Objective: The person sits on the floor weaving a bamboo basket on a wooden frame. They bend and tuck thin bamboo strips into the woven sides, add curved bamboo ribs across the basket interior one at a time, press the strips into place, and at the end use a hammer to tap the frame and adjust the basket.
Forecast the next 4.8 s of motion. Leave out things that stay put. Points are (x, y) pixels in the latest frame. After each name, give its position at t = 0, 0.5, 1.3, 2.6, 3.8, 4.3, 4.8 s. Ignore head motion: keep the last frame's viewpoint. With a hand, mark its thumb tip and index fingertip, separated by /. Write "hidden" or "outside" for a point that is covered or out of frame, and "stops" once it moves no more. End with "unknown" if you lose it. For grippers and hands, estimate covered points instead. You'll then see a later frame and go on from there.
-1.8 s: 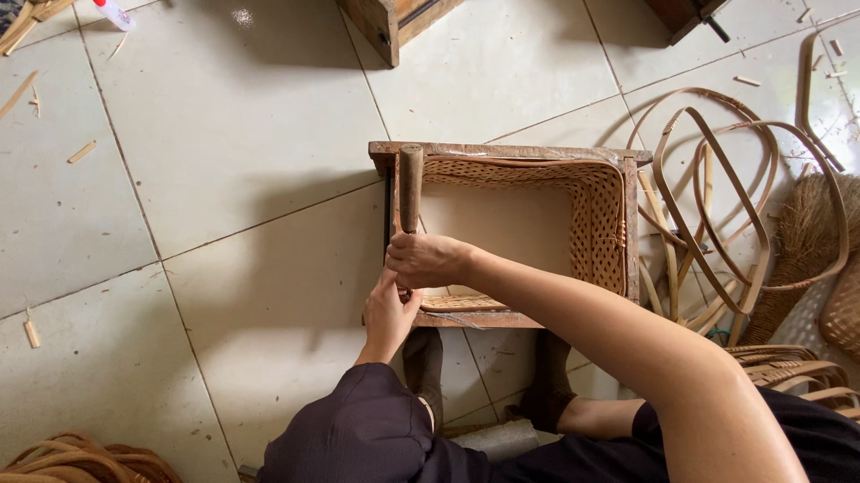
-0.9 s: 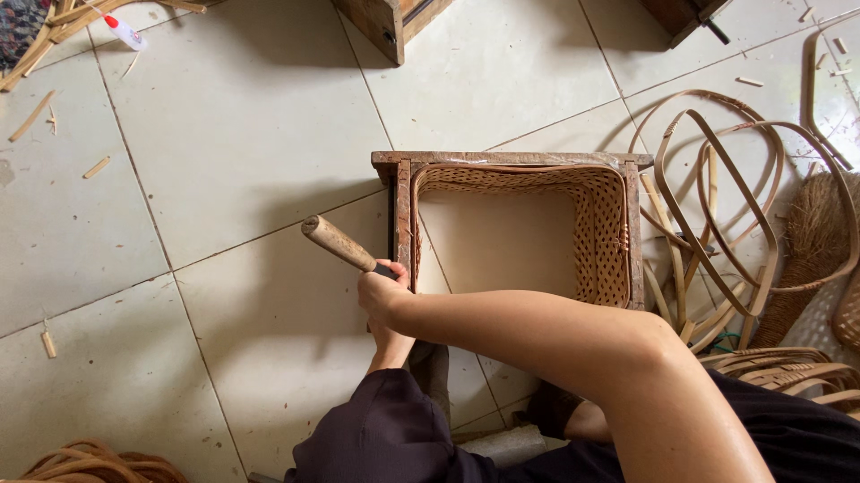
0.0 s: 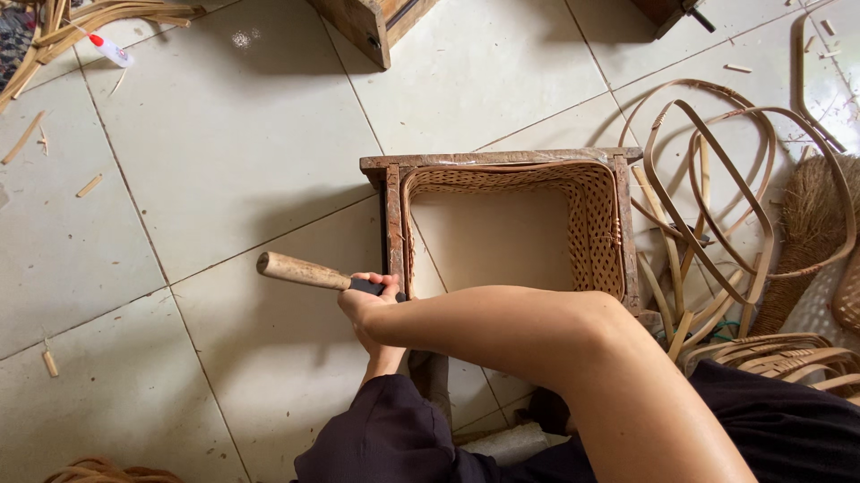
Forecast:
wooden-handled knife: (329, 279) (679, 212) hidden hidden hidden hidden hidden
curved bamboo rim strip: (723, 158) (723, 158) (723, 158) (723, 158) (740, 167) (624, 157) (548, 145)
left hand: (390, 283)/(378, 280) (306, 359)/(272, 277) outside/(537, 447) (484, 191)/(483, 185) (477, 187)/(475, 183) (438, 229)/(444, 203) (435, 308)/(435, 298)
right hand: (383, 291)/(383, 284) (632, 175)/(637, 184) (594, 374)/(594, 383) (587, 213)/(602, 173) (665, 252)/(681, 235) (587, 282)/(570, 254) (525, 325)/(495, 298)

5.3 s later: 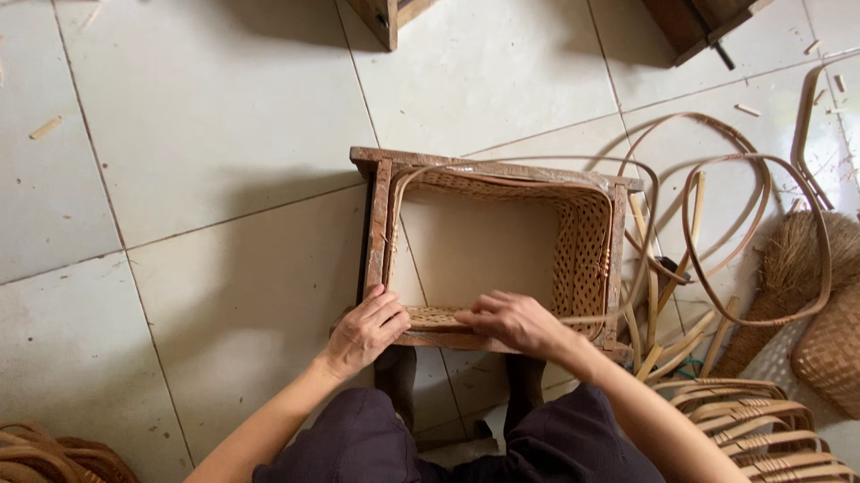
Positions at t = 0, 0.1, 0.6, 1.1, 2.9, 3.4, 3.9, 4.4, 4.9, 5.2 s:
curved bamboo rim strip: (537, 158) (533, 157) (527, 161) (820, 172) (738, 230) (730, 251) (627, 186) (546, 172) (528, 161) (523, 163)
left hand: (407, 328)/(404, 318) (411, 340)/(402, 318) (411, 350)/(400, 315) (453, 346)/(464, 329) (444, 370)/(460, 340) (449, 367)/(463, 335) (457, 367)/(461, 325) (417, 328)/(421, 316) (420, 350)/(408, 321) (417, 351)/(406, 322)
right hand: (478, 331)/(456, 312) (474, 329)/(455, 314) (471, 330)/(453, 319) (621, 279)/(618, 254) (522, 324)/(507, 306) (604, 262)/(598, 261) (557, 301)/(545, 279) (495, 351)/(465, 321) (471, 331)/(451, 319) (466, 333)/(451, 322)

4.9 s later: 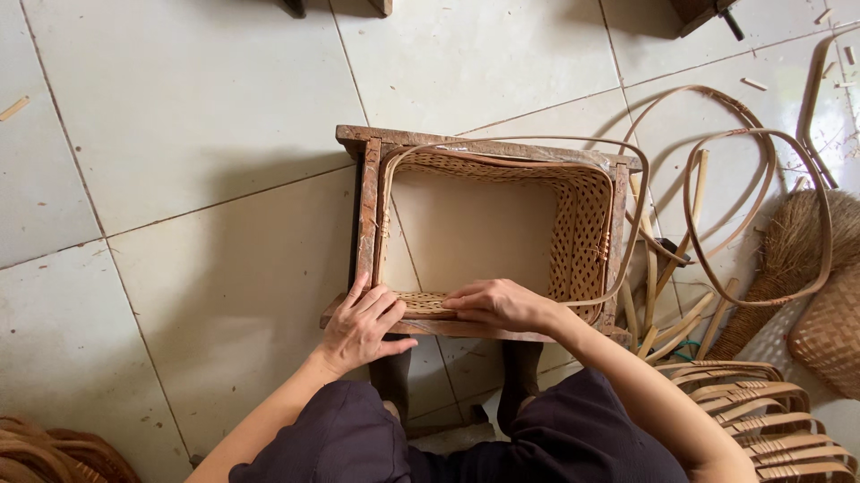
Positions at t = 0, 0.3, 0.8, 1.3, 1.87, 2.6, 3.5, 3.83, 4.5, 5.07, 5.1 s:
curved bamboo rim strip: (524, 137) (519, 139) (522, 150) (526, 151) (523, 111) (518, 139) (512, 142) stops
left hand: (412, 334)/(400, 305) (410, 335)/(399, 307) (405, 337)/(396, 308) (407, 339)/(393, 317) (403, 345)/(389, 323) (405, 344)/(386, 320) (403, 346)/(387, 324) (400, 350)/(385, 324) (404, 347)/(386, 323) stops
right hand: (465, 316)/(444, 303) (459, 317)/(444, 306) (448, 317)/(445, 312) (588, 214)/(602, 205) (609, 171)/(617, 177) (596, 233)/(615, 224) (508, 340)/(516, 324) stops

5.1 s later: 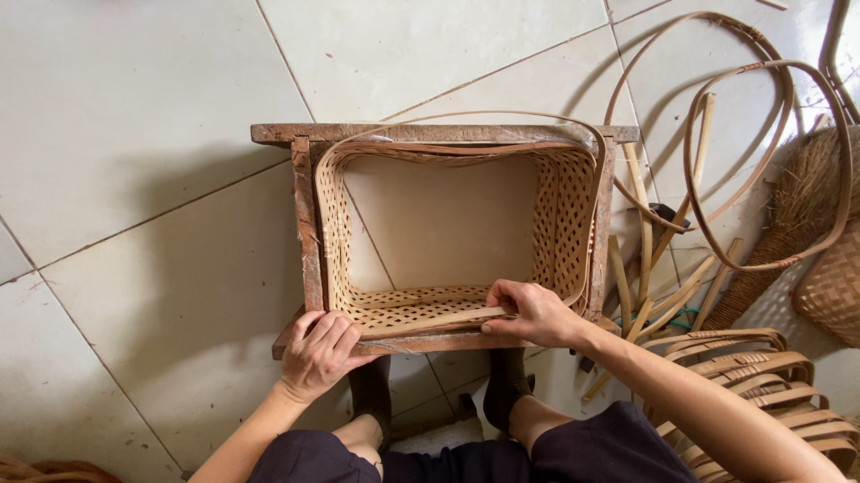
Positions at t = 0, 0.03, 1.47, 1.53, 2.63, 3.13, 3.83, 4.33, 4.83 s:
left hand: (380, 349)/(354, 330) (379, 349)/(354, 330) (375, 351)/(355, 329) (376, 352)/(356, 329) (377, 351)/(351, 335) (380, 343)/(357, 319) (389, 334)/(363, 312) (388, 343)/(363, 321) (389, 350)/(366, 322)
right hand: (487, 330)/(497, 308) (487, 330)/(498, 309) (451, 329)/(465, 312) (451, 328)/(465, 312) (573, 344)/(560, 299) (565, 328)/(559, 302) (551, 320)/(567, 294) (560, 392)/(550, 361) (421, 328)/(418, 319)

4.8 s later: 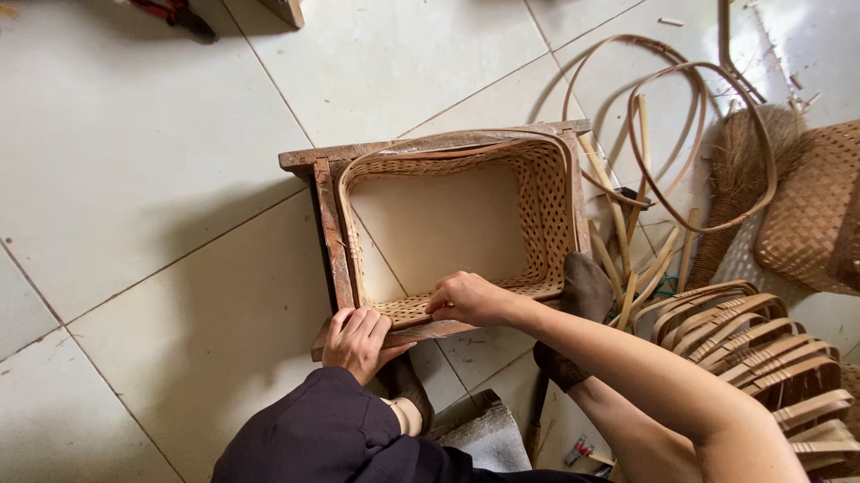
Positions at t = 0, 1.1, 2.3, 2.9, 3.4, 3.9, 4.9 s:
curved bamboo rim strip: (454, 131) (451, 157) (452, 174) (449, 167) (451, 205) (446, 186) (450, 182)
left hand: (411, 341)/(386, 318) (366, 272)/(350, 263) (449, 187)/(470, 153) (455, 178)/(461, 162) (466, 214)/(466, 210) (457, 186)/(452, 187) (463, 192)/(455, 186)
right hand: (436, 317)/(432, 311) (453, 168)/(450, 162) (485, 195)/(477, 170) (568, 232)/(579, 213) (567, 223)/(568, 218) (567, 213)/(566, 212) (551, 242)/(552, 209)

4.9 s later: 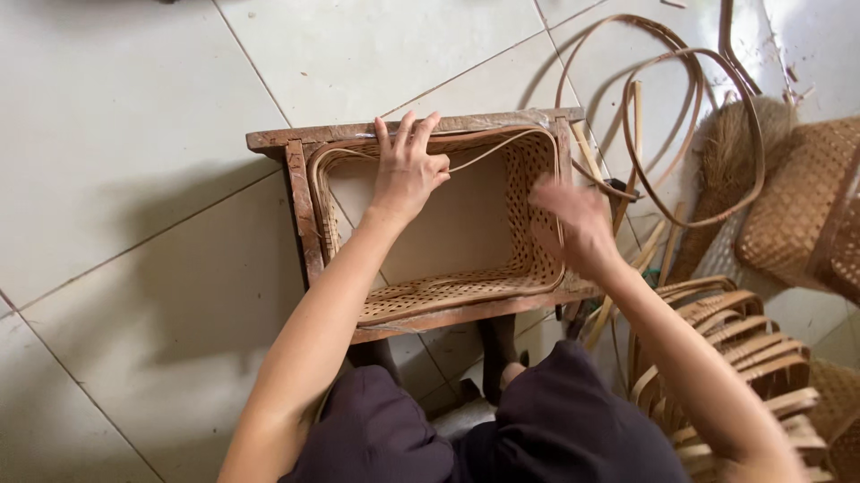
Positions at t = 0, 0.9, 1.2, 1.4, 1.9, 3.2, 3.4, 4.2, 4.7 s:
curved bamboo rim strip: (433, 169) (437, 176) (437, 181) (436, 183) (431, 181) (425, 161) (422, 159) (417, 160) (434, 154)
wooden basket frame: (437, 225) (445, 208) (445, 203) (443, 203) (446, 208) (442, 216) stops
woven bamboo basket: (438, 224) (446, 208) (446, 204) (444, 205) (446, 207) (443, 214) stops
left hand: (446, 180)/(438, 174) (472, 176)/(434, 116) (472, 176)/(433, 124) (471, 176)/(433, 127) (467, 173)/(429, 130) (328, 313)/(334, 305) (326, 311)/(327, 302) (463, 305)/(460, 281) (457, 324)/(463, 274)
right hand: (533, 236)/(537, 201) (429, 307)/(439, 299) (420, 322)/(429, 310) (418, 320)/(424, 309) (413, 312)/(423, 303) (434, 301)/(414, 288) (436, 303)/(414, 285) (541, 293)/(547, 288) (332, 234)/(343, 231)

